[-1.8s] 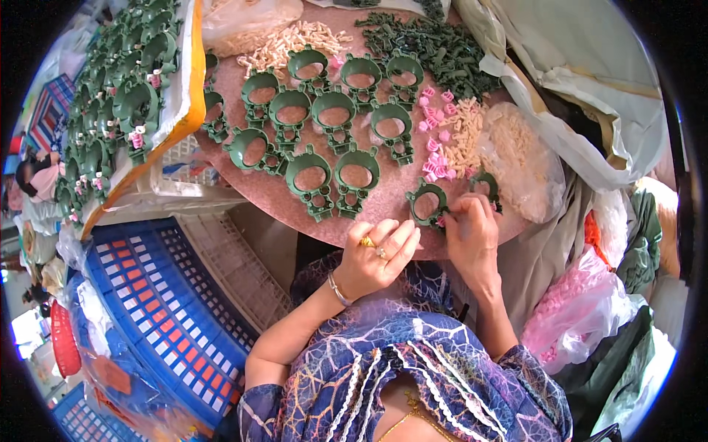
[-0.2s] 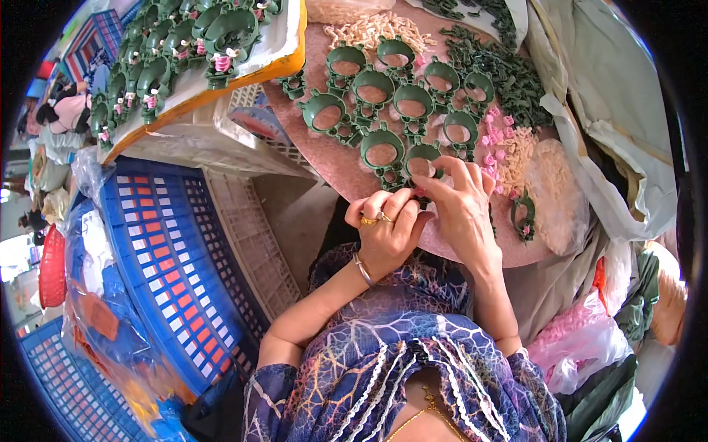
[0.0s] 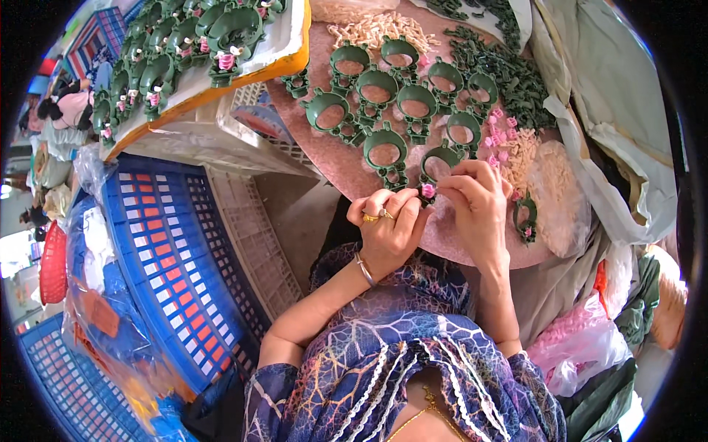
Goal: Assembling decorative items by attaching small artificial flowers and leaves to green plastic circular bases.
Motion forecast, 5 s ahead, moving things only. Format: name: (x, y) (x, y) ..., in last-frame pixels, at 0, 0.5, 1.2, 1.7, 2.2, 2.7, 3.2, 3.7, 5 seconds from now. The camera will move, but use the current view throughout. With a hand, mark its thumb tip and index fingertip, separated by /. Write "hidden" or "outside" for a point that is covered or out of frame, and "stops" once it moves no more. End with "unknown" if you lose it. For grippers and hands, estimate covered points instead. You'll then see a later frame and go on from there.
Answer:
green plastic ring base: (437, 172) (439, 170) (443, 176) (448, 179) (457, 184) stops
small pink plastic piece: (428, 191) (442, 182) (440, 191) (438, 198) (442, 204) stops
small pink plastic piece: hidden hidden hidden hidden hidden (488, 150) (479, 151) (470, 153) (470, 153)
left hand: (426, 209)/(417, 200) (426, 209)/(418, 197) (428, 217)/(424, 205) (436, 218)/(430, 204) (435, 226)/(429, 213) (441, 229)/(431, 211) (443, 230)/(430, 211) (443, 228)/(430, 209) (421, 202)/(386, 183)
right hand: (443, 193)/(440, 186) (442, 190)/(448, 180) (444, 202)/(436, 188) (459, 214)/(445, 198) (490, 183)/(489, 170) (480, 154)/(488, 142) (466, 149)/(482, 151) (478, 155)/(480, 147) (496, 190)/(502, 176)

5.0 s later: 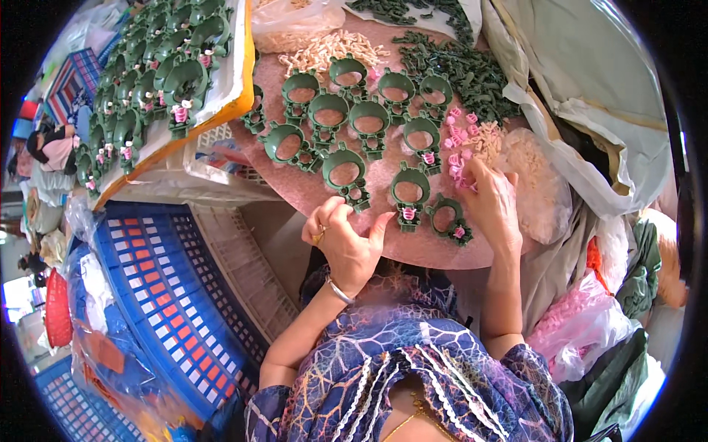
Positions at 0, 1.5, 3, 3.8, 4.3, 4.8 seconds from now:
green plastic ring base: (346, 177) (364, 196) hidden hidden (380, 195) (380, 195)
green plastic ring base: (291, 148) (291, 148) (315, 185) (311, 188) (301, 155) (299, 151)
small pink plastic piece: hidden (370, 212) hidden hidden (388, 211) (388, 211)
small pink plastic piece: hidden hidden (330, 207) (320, 206) (308, 170) (306, 169)
left hand: (388, 214)/(350, 202) (384, 228)/(363, 215) (335, 216)/(308, 209) (337, 219)/(309, 212) (325, 189)/(291, 175) (346, 194)/(326, 185)
right hand: (466, 189)/(469, 174) (451, 174)/(440, 163) (346, 198)/(340, 183) (350, 185)/(338, 181) (465, 175)/(467, 168) (447, 157)/(452, 148)

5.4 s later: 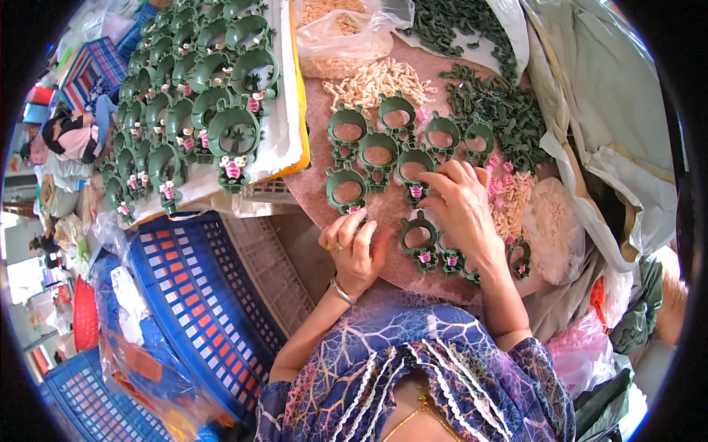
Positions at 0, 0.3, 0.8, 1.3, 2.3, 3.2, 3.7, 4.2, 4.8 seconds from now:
small pink plastic piece: hidden hidden hidden (497, 170) (476, 162) stops
small pink plastic piece: hidden hidden hidden hidden hidden (489, 161) (442, 159) stops
right hand: (425, 202)/(423, 180) (508, 196)/(508, 184) (486, 201)/(486, 185) (500, 171)/(495, 164) (472, 167)/(479, 153) (493, 167)/(495, 157) (447, 166)/(449, 150) (460, 164)/(444, 155) (500, 184)/(495, 168)

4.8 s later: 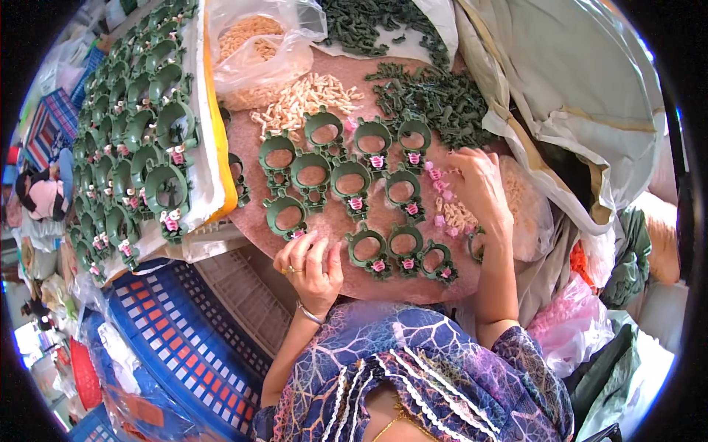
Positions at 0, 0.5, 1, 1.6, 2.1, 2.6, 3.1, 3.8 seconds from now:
small pink plastic piece: hidden (452, 157) (404, 152) (335, 149) stops
small pink plastic piece: hidden hidden hidden hidden (381, 151) (280, 178) stops
right hand: (449, 175)/(441, 161) (441, 184)/(443, 165) (356, 150)/(330, 144) (458, 176)/(446, 161) (381, 155)/(381, 142) (288, 193)/(280, 167) (293, 182)/(273, 163) (441, 178)/(443, 162)

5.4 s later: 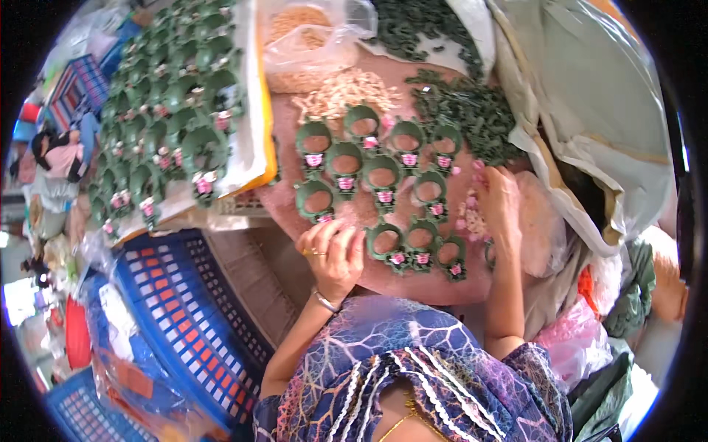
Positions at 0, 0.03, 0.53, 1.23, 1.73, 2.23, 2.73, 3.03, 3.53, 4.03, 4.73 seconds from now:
green plastic ring base: (387, 244) (387, 244) (387, 244) (387, 244) (387, 244) (387, 244) (387, 244) (387, 244) (387, 244) (383, 239) (374, 233)
small pink plastic piece: (397, 259) (397, 259) (397, 259) (397, 259) (397, 259) (397, 259) (397, 259) (397, 259) (397, 259) (392, 255) (376, 249)
small pink plastic piece: hidden hidden (357, 170) (280, 179) (279, 176) stops
left hand: (359, 234)/(351, 231) (361, 234)/(353, 230) (283, 179)/(246, 177) (285, 190)/(259, 179) (283, 196)/(273, 184) (284, 192)/(262, 181) (305, 222)/(286, 211) (332, 224)/(309, 209) (325, 235)/(326, 223) (375, 263)/(370, 241) (379, 267)/(364, 248)
right hand: (480, 184)/(483, 176) (481, 184)/(484, 175) (359, 173)/(354, 163) (284, 171)/(274, 171) (419, 186)/(409, 164) (481, 204)/(478, 189) (469, 229)/(468, 218) (468, 210)/(468, 202) (513, 239)/(514, 229) (522, 232)/(524, 224) (474, 218)/(475, 210)

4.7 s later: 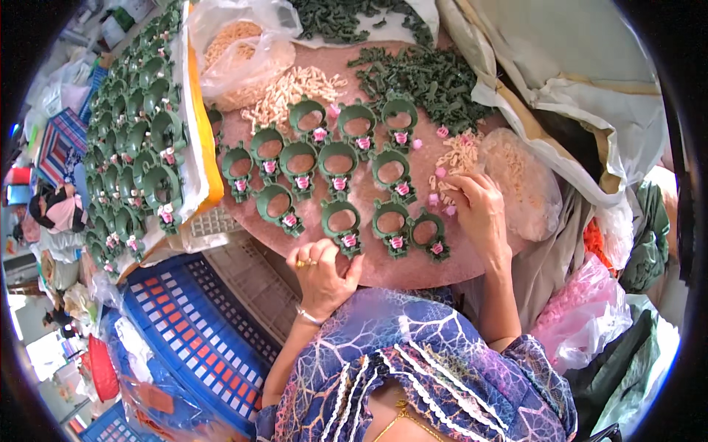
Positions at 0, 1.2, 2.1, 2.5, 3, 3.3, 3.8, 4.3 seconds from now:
small pink plastic piece: (348, 241) (351, 241) (343, 243) (343, 243) (339, 239) (334, 237) (343, 240) (341, 245)
tiny cream plastic piece: hidden hidden hidden hidden hidden (371, 220) (343, 224) (352, 229)
left hand: (360, 258)/(336, 242) (360, 273)/(322, 263) (370, 254)/(331, 237) (360, 248)/(333, 236) (360, 243)/(327, 234) (356, 240)/(321, 235) (364, 243)/(334, 235) (361, 246)/(335, 245)
right hand: (450, 190)/(449, 181) (462, 147)/(453, 127) (446, 168)/(437, 159) (432, 174)/(425, 162) (443, 166)/(437, 157) (386, 222)/(375, 218) (372, 239)/(344, 217) (364, 236)/(356, 222)

